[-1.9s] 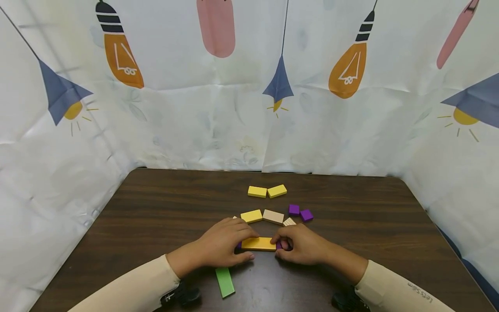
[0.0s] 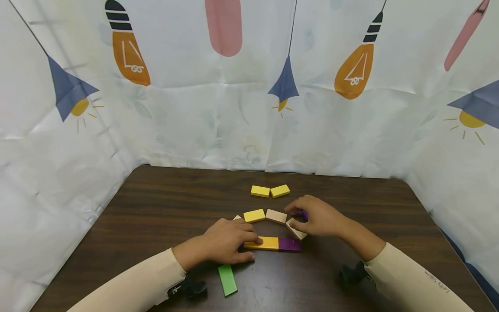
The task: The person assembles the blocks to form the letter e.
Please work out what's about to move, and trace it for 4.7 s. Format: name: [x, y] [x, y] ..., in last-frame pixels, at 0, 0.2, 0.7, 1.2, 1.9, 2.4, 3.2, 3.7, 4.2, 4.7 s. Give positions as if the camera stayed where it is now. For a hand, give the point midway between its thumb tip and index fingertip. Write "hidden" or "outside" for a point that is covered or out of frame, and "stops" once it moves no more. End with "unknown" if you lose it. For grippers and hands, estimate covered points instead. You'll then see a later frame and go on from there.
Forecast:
yellow rectangular block: [280, 191] [280, 191] [280, 191] [280, 191] [280, 191] [282, 191] [290, 195] [293, 204] [293, 213] [293, 225]
right hand: [281, 220] [282, 211] [280, 196] [276, 192] [274, 192] [277, 194] [287, 200] [290, 210] [291, 220] [291, 232]

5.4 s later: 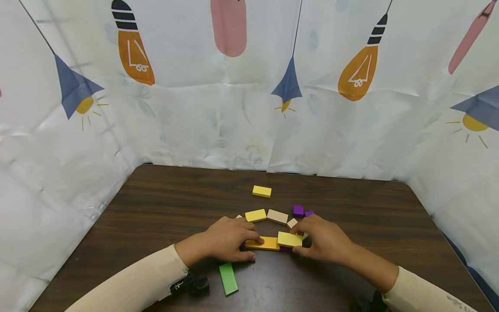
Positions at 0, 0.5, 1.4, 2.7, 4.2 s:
yellow rectangular block: [290, 239] [284, 251] [275, 266] [267, 280] [259, 288]
right hand: [286, 246] [280, 257] [272, 273] [262, 289] [254, 298]

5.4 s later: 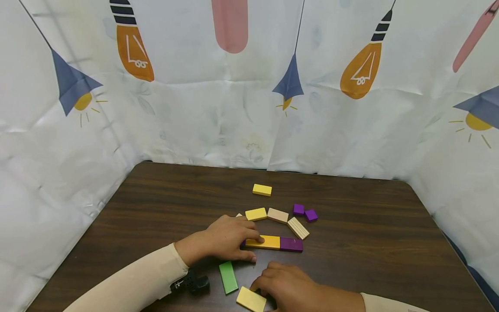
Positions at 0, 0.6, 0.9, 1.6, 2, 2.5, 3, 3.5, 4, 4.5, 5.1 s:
right hand: [247, 310] [245, 311] [244, 310] [253, 273] [261, 239] [262, 211] [262, 197] stops

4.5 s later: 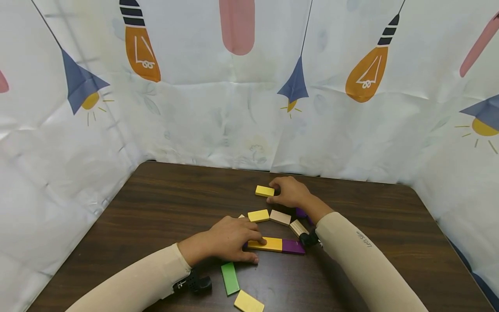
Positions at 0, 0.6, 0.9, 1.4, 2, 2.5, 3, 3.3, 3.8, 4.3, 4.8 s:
yellow rectangular block: [265, 191] [267, 192] [271, 193] [282, 198] [290, 209] [291, 224] [293, 236] [293, 245] [293, 259] [290, 271] [287, 281]
right hand: [261, 194] [263, 196] [268, 197] [280, 202] [288, 215] [291, 231] [292, 242] [293, 250] [291, 264] [288, 276] [285, 288]

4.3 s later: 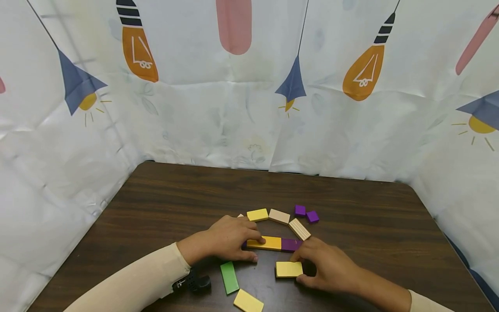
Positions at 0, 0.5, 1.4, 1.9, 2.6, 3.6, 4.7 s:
yellow rectangular block: [289, 270] [286, 280] [281, 296] [281, 300] [279, 306] stops
right hand: [287, 275] [284, 286] [280, 304] [279, 309] outside [284, 272] [304, 218]

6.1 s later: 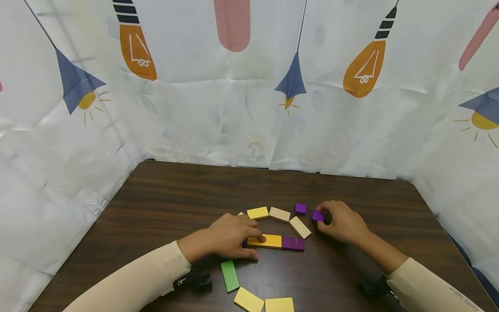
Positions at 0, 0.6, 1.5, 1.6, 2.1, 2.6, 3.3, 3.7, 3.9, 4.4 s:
small purple cube: [318, 217] [315, 229] [308, 261] [307, 264] [304, 277] [302, 288] [301, 296] [301, 300] stops
right hand: [312, 220] [310, 235] [302, 265] [301, 269] [298, 282] [296, 294] [294, 303] [293, 307] [293, 308] [295, 270]

